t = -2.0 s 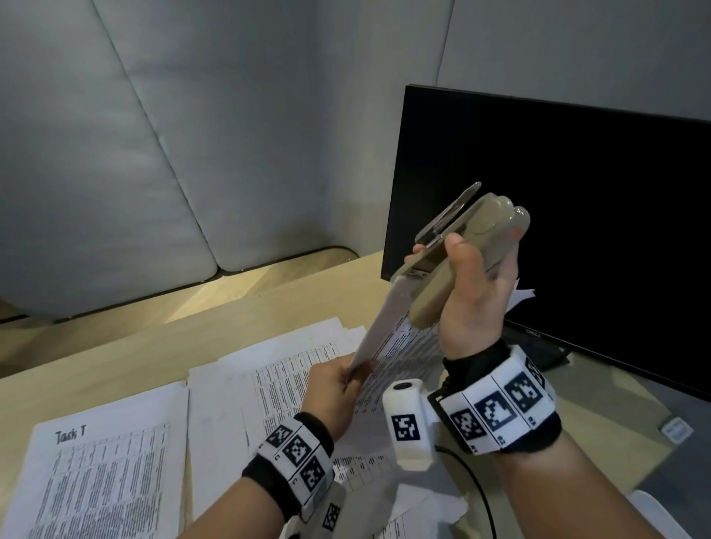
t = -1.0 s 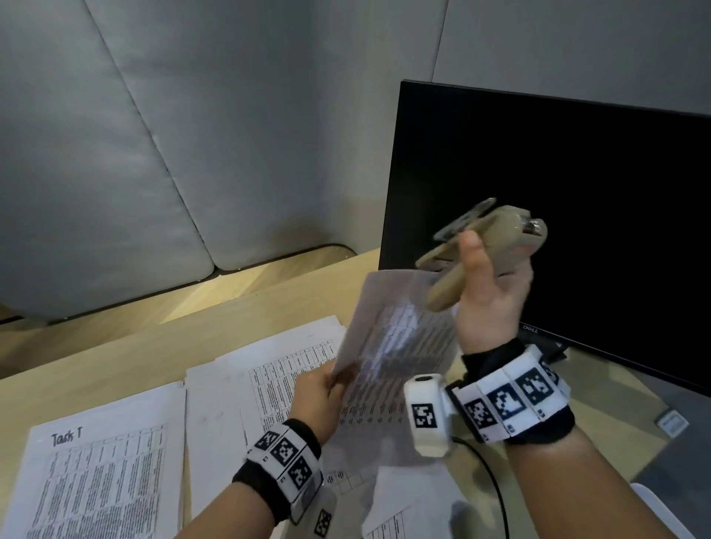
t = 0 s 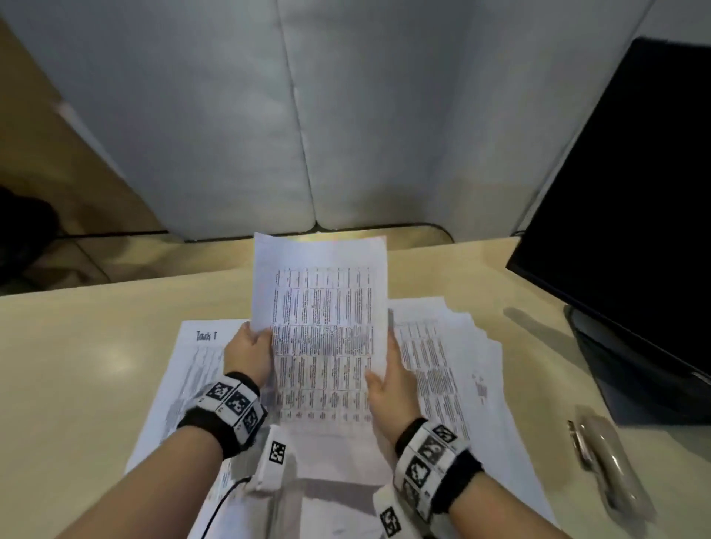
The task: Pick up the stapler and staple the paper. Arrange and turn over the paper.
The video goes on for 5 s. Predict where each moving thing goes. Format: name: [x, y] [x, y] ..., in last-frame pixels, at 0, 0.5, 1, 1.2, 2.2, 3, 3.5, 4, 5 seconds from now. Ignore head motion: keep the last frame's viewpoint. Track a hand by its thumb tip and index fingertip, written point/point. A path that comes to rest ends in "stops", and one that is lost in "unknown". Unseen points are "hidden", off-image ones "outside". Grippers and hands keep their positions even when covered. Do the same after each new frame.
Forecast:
beige stapler: [611, 467] [611, 467] [611, 467] [611, 467] [591, 437] [504, 381] [514, 382] [513, 392] [516, 399]
set of printed sheets: [322, 345] [218, 409] [217, 397] stops
set of printed sheets: [435, 383] [435, 383] [435, 383] [380, 355] [580, 436] [610, 493] [608, 490] [615, 510] [596, 516]
left hand: [265, 327]/[267, 328] [165, 406]/[148, 394] [340, 350]/[325, 325] [363, 345]/[331, 327] [461, 340]/[448, 351] [479, 351]/[470, 365] [481, 354]/[473, 369] [486, 371]/[469, 388] [483, 392]/[464, 399]
right hand: [364, 372]/[386, 320] [271, 444]/[271, 454] [416, 362]/[454, 343] [420, 362]/[461, 341] [578, 432]/[594, 451] [475, 377]/[499, 368] [481, 376]/[506, 375] [477, 380]/[506, 382] [476, 394]/[491, 388]

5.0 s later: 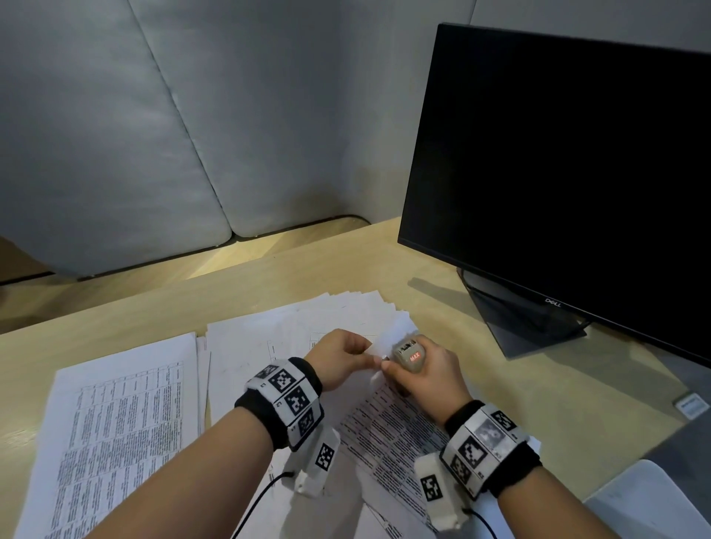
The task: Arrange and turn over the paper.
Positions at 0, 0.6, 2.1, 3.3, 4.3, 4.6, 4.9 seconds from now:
beige stapler: [408, 358] [461, 383] [564, 401] [578, 416] hidden hidden hidden
set of printed sheets: [391, 436] [397, 444] [408, 445] [398, 424] [403, 295] [398, 298] [398, 302]
left hand: [386, 360]/[373, 371] [364, 359]/[356, 374] [365, 359]/[369, 349] [382, 340]/[387, 329] [344, 277]/[342, 261] [358, 292]/[342, 265] [352, 282]/[344, 263]
right hand: [381, 363]/[393, 354] [426, 364]/[443, 368] [563, 396]/[571, 398] [426, 358]/[429, 367] [483, 278]/[476, 297] [442, 294]/[446, 274] [461, 291]/[463, 267]

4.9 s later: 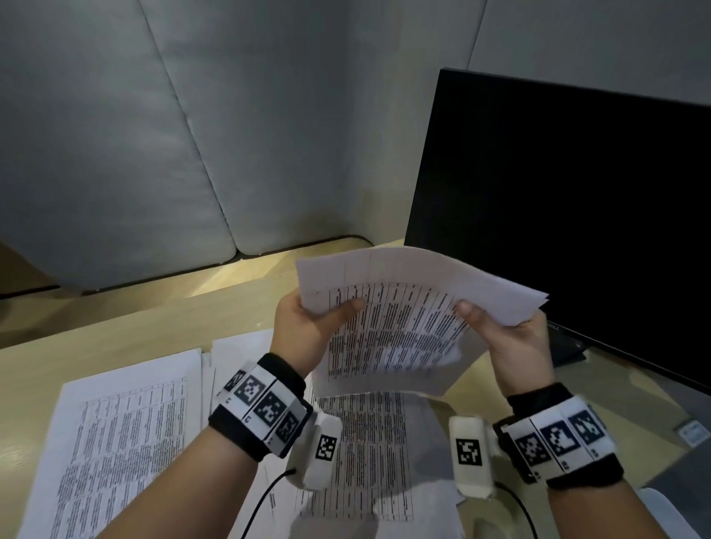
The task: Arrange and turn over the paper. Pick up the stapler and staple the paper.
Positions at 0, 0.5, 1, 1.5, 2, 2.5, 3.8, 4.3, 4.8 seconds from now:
beige stapler: hidden hidden [544, 432] [536, 279] [512, 391] hidden hidden [526, 357] [465, 277]
set of printed sheets: [402, 322] [403, 367] [406, 390] [420, 393] [381, 399] [390, 389] [403, 317] [391, 387] [408, 378]
left hand: [358, 302]/[351, 284] [363, 334]/[362, 336] [379, 364]/[369, 377] [397, 379]/[382, 394] [350, 371]/[338, 389] [369, 369]/[357, 389] [356, 330]/[354, 319] [357, 377]/[343, 387] [379, 398]/[373, 408]
right hand: [461, 312]/[463, 290] [496, 331]/[495, 323] [536, 427]/[536, 427] [539, 254]/[558, 249] [503, 376]/[520, 387] [424, 304]/[433, 266] [452, 351]/[454, 335] [501, 357]/[526, 370] [457, 245]/[471, 242]

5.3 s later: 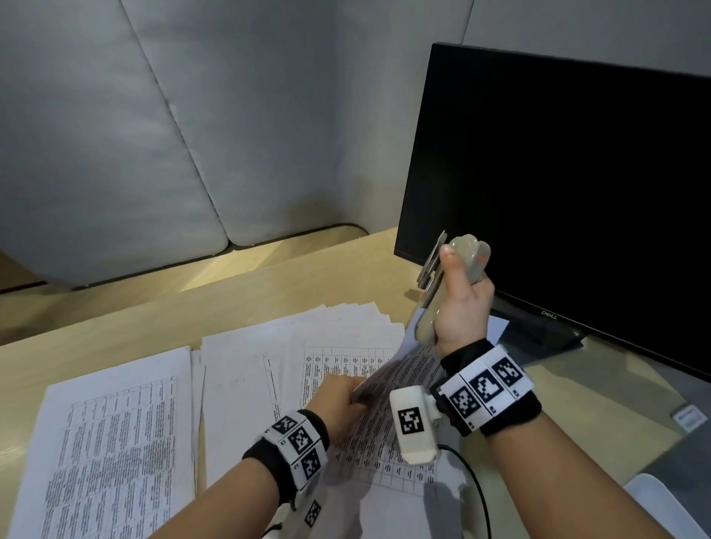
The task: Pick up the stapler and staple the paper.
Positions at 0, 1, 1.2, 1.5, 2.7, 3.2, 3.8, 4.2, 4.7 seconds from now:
beige stapler: [453, 280] [489, 390] [493, 404] [493, 404] [493, 404] [493, 404] [484, 392] [478, 385] [402, 353]
set of printed sheets: [405, 372] [354, 381] [274, 373] [138, 439] [100, 473] stops
set of printed sheets: [339, 372] [339, 372] [339, 372] [339, 372] [339, 372] [341, 416] [350, 423] [391, 437] [375, 438]
left hand: [365, 399]/[367, 408] [315, 380]/[311, 387] [231, 373]/[227, 373] [92, 434]/[87, 436] [177, 398]/[161, 367] [304, 377]/[300, 367] [343, 354]/[319, 300] [325, 380]/[330, 382] [339, 368]/[337, 378]
right hand: [438, 244]/[432, 253] [429, 338]/[433, 328] [353, 375]/[347, 339] [189, 425]/[193, 383] [295, 379]/[309, 355] [394, 368]/[402, 360] [391, 351]/[382, 336] [471, 388]/[487, 390] [380, 359]/[400, 337]

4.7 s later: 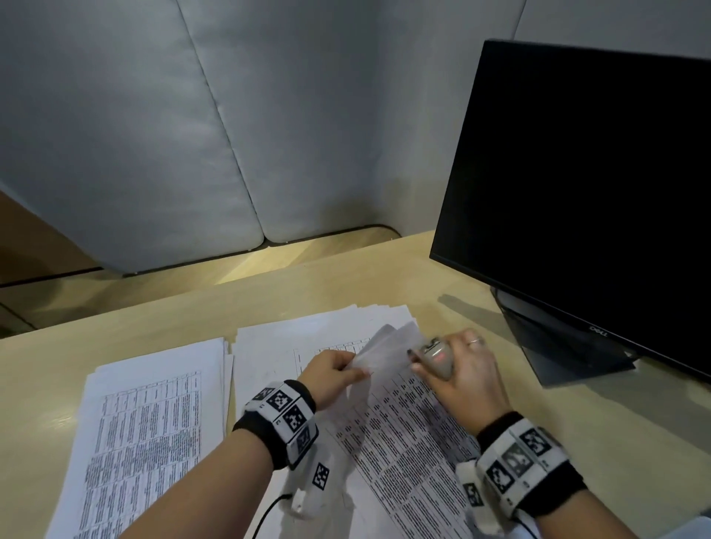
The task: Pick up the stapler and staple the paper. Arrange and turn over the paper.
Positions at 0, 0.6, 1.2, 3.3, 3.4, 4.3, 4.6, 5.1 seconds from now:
beige stapler: [435, 359] [397, 372] [393, 376] hidden hidden hidden [573, 417] [584, 438]
set of printed sheets: [405, 445] [393, 446] [395, 454] hidden hidden hidden [431, 470] [404, 446]
right hand: [411, 363]/[433, 342] [379, 381]/[394, 363] [373, 378]/[397, 372] unknown

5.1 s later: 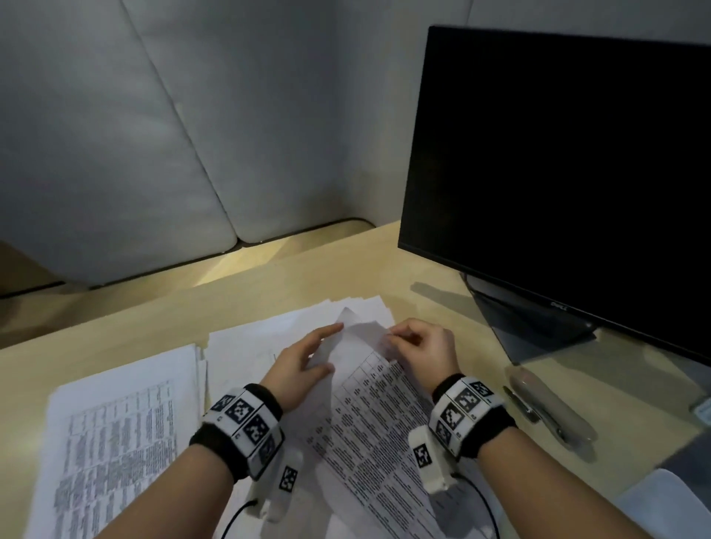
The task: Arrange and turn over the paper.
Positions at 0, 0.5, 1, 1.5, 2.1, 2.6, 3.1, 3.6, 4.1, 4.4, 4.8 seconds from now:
beige stapler: [550, 408] [550, 408] hidden hidden hidden [520, 390] [456, 240] [487, 269] [481, 374] [477, 376] [463, 383]
set of printed sheets: [378, 433] [369, 434] [366, 352] [364, 316] [376, 318] [375, 383] [389, 388] [375, 387] [361, 380] [362, 363] [349, 293]
left hand: [333, 363]/[346, 326] [342, 349]/[340, 362] [304, 323]/[296, 309] [320, 327]/[307, 301] [327, 310]/[324, 300] [343, 348]/[333, 366] [369, 352]/[365, 365] [339, 351]/[339, 366] [320, 345]/[321, 358] [319, 336]/[321, 340] [294, 294]/[285, 270]
right hand: [389, 338]/[384, 334] [363, 357]/[373, 325] [407, 312]/[413, 298] [397, 319]/[406, 294] [404, 326]/[410, 305] [513, 387]/[519, 396] [452, 214]/[466, 206] [490, 240]/[507, 252] [485, 363]/[497, 374] [417, 310]/[412, 300] [414, 296]/[415, 269]

